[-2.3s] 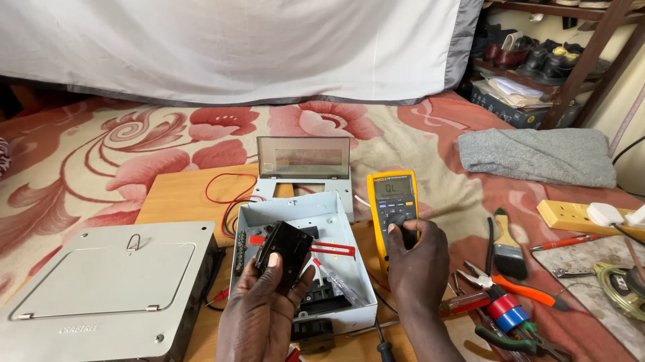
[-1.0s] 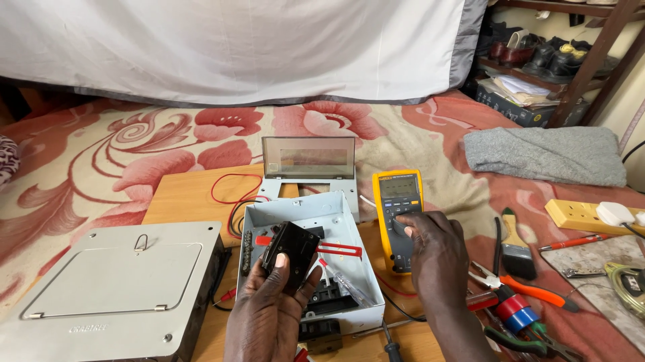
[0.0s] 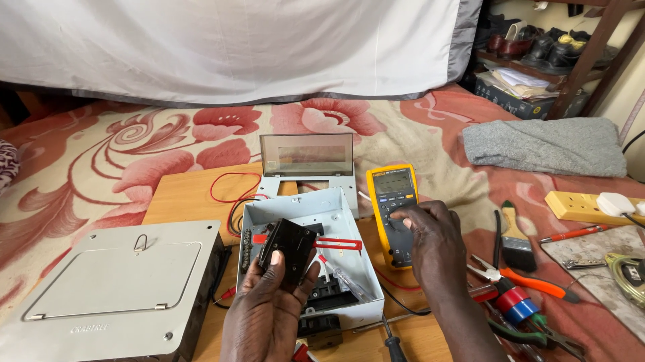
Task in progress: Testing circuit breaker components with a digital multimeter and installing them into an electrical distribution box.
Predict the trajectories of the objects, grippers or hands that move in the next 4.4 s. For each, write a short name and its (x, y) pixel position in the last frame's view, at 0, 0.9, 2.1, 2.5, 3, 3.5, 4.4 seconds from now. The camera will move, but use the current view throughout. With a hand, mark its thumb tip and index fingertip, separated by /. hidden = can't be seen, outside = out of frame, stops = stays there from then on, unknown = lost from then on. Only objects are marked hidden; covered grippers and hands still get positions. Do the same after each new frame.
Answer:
black circuit breaker with gold print: (288, 252) (287, 254) (251, 245) (261, 257) (267, 258) (272, 262) (305, 268)
open light-grey distribution box: (309, 259) (309, 259) (309, 259) (309, 259) (309, 259) (306, 265) (321, 279)
left hand: (273, 258)/(281, 246) (271, 261)/(278, 250) (236, 256)/(244, 240) (245, 263)/(249, 248) (253, 262)/(261, 250) (254, 264)/(264, 254) (293, 265)/(302, 255)
right hand: (421, 234)/(396, 219) (415, 229)/(396, 217) (326, 252)/(327, 235) (302, 291)/(310, 293) (304, 288)/(317, 295) (310, 295)/(321, 303) (334, 316)/(339, 316)

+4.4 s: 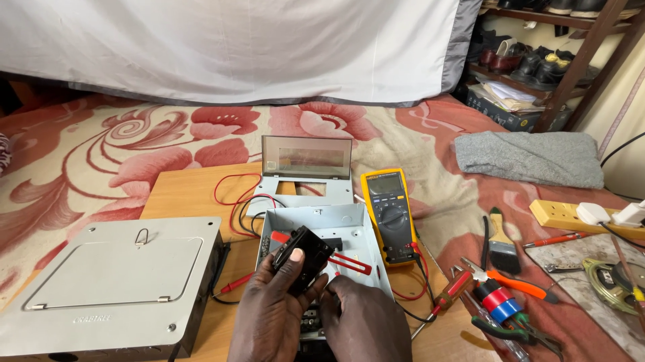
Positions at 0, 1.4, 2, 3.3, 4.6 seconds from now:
black circuit breaker with gold print: (304, 258) (310, 254) (314, 259) (320, 272) (322, 272)
small red brush: (333, 257) (375, 250) (374, 254) (384, 262) (361, 264)
left hand: (293, 255)/(301, 246) (313, 254)/(312, 239) (328, 269)/(324, 245) (339, 280)/(328, 253) (342, 283)/(337, 259)
right hand: (329, 304)/(334, 305) (376, 275)/(379, 247) (377, 283)/(380, 278) (396, 264)/(397, 278) (369, 266)/(379, 273)

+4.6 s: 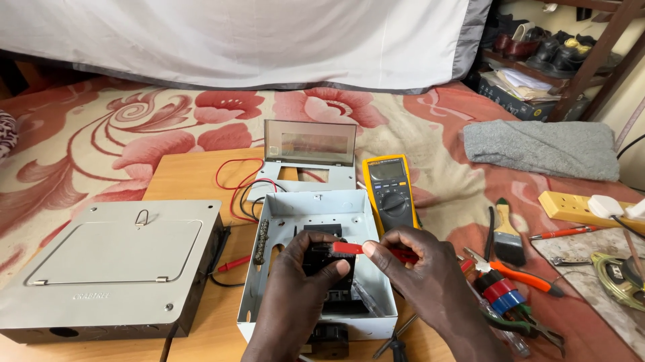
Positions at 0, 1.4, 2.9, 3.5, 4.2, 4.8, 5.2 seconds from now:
black circuit breaker with gold print: (322, 257) (326, 257) (344, 256) (324, 254) (331, 255) stops
small red brush: (363, 250) (379, 250) (390, 236) (372, 227) (375, 244) (376, 243) (352, 247)
left hand: (343, 269)/(338, 245) (345, 265)/(339, 243) (370, 304)/(341, 225) (332, 254)/(305, 225) (335, 261)/(333, 237) (333, 260)/(331, 240) (336, 264)/(332, 243)
right hand: (371, 253)/(381, 261) (386, 252)/(394, 262) (371, 247)/(370, 222) (396, 217)/(363, 243) (377, 244)/(388, 254) (377, 243)/(391, 255) (349, 249)/(366, 259)

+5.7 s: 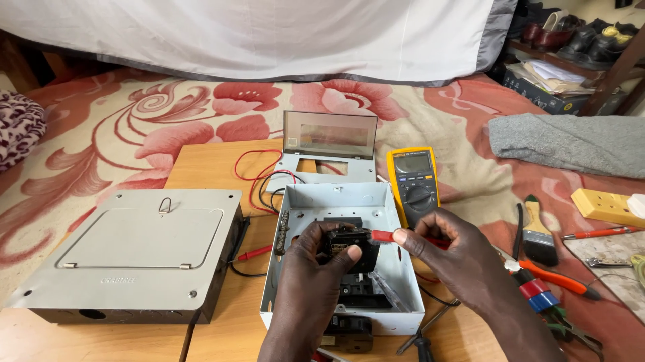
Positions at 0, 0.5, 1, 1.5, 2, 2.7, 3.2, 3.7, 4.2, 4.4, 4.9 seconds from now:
black circuit breaker with gold print: (351, 248) (350, 253) (344, 246) (330, 242) (336, 263) stops
black circuit breaker with white label: (348, 333) (348, 333) (348, 333) (348, 333) (348, 333) (332, 339) (327, 338) (329, 336) (333, 301) (349, 262) (350, 253)
small red brush: (401, 238) (367, 239) (404, 236) (381, 221) (381, 279) (343, 322) (340, 317) (337, 319) (389, 257) (419, 230) (407, 225)
left hand: (355, 255)/(352, 235) (361, 257)/(356, 235) (345, 250)/(343, 227) (326, 247)/(318, 220) (324, 264)/(314, 242) (309, 241)/(308, 233) (311, 240)/(312, 234) (311, 240)/(312, 234) (307, 221)/(318, 226) (299, 210)/(345, 221) (359, 250)/(352, 242)
right hand: (401, 236)/(416, 252) (365, 240)/(382, 248) (404, 236)/(417, 250) (381, 230)/(388, 233) (371, 316)/(370, 320) (362, 357)/(348, 329) (347, 353)/(355, 333) (346, 354)/(337, 316) (359, 300)/(355, 283) (377, 265)/(376, 254) (377, 250)/(378, 243)

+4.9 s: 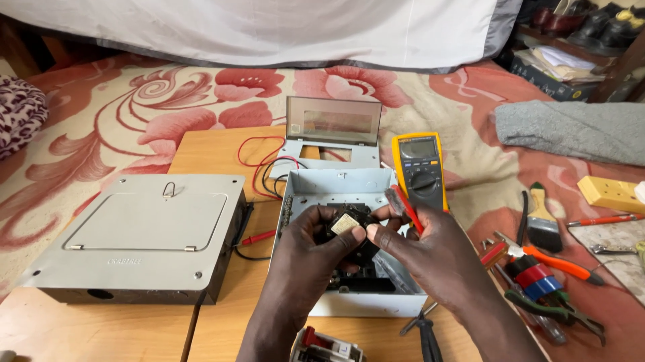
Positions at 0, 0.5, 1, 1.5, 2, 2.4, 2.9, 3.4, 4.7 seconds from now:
black circuit breaker with white label: (350, 233) (343, 226) (345, 222) (343, 223) (347, 241) (344, 258) (343, 265) (342, 272) (348, 277)
small red brush: (407, 208) (391, 205) (394, 211) (387, 217) (401, 238) (402, 257) (393, 274) (398, 276) (401, 280)
left hand: (360, 233)/(352, 225) (342, 221)/(338, 205) (345, 224)/(340, 204) (348, 232)/(342, 207) (347, 252)/(340, 225) (342, 272)/(332, 243) (344, 271)/(334, 243) (343, 281)/(333, 254) (344, 281)/(333, 257)
right hand: (377, 232)/(378, 226) (396, 210)/(386, 211) (397, 219)/(389, 205) (393, 224)/(384, 205) (407, 250)/(400, 227) (406, 275)/(402, 247) (402, 285)/(394, 261) (405, 282)/(401, 257) (382, 285)/(394, 263)

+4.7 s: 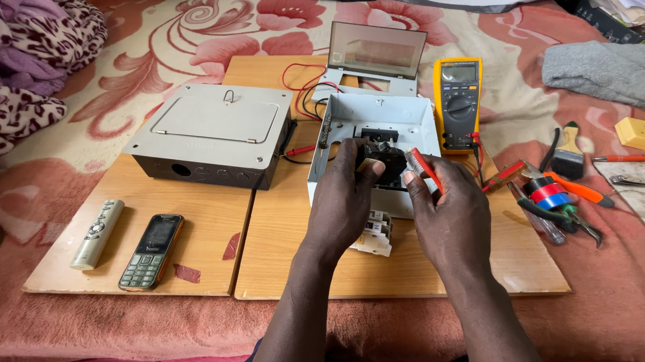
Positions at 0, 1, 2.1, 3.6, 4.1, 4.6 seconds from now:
black circuit breaker with white label: (384, 163) (383, 141) (386, 142) (384, 142) (392, 150) (391, 149)
small red brush: (427, 171) (425, 151) (409, 150) (429, 138) (415, 141) (432, 146)
left hand: (382, 161)/(373, 147) (386, 141)/(379, 127) (386, 143)/(386, 128) (379, 143)/(378, 128) (387, 154)/(386, 136) (388, 152)/(385, 135)
right hand: (411, 173)/(422, 160) (430, 155)/(424, 131) (419, 160)/(409, 133) (442, 147)/(434, 124) (425, 141)/(413, 122) (447, 148)/(432, 132)

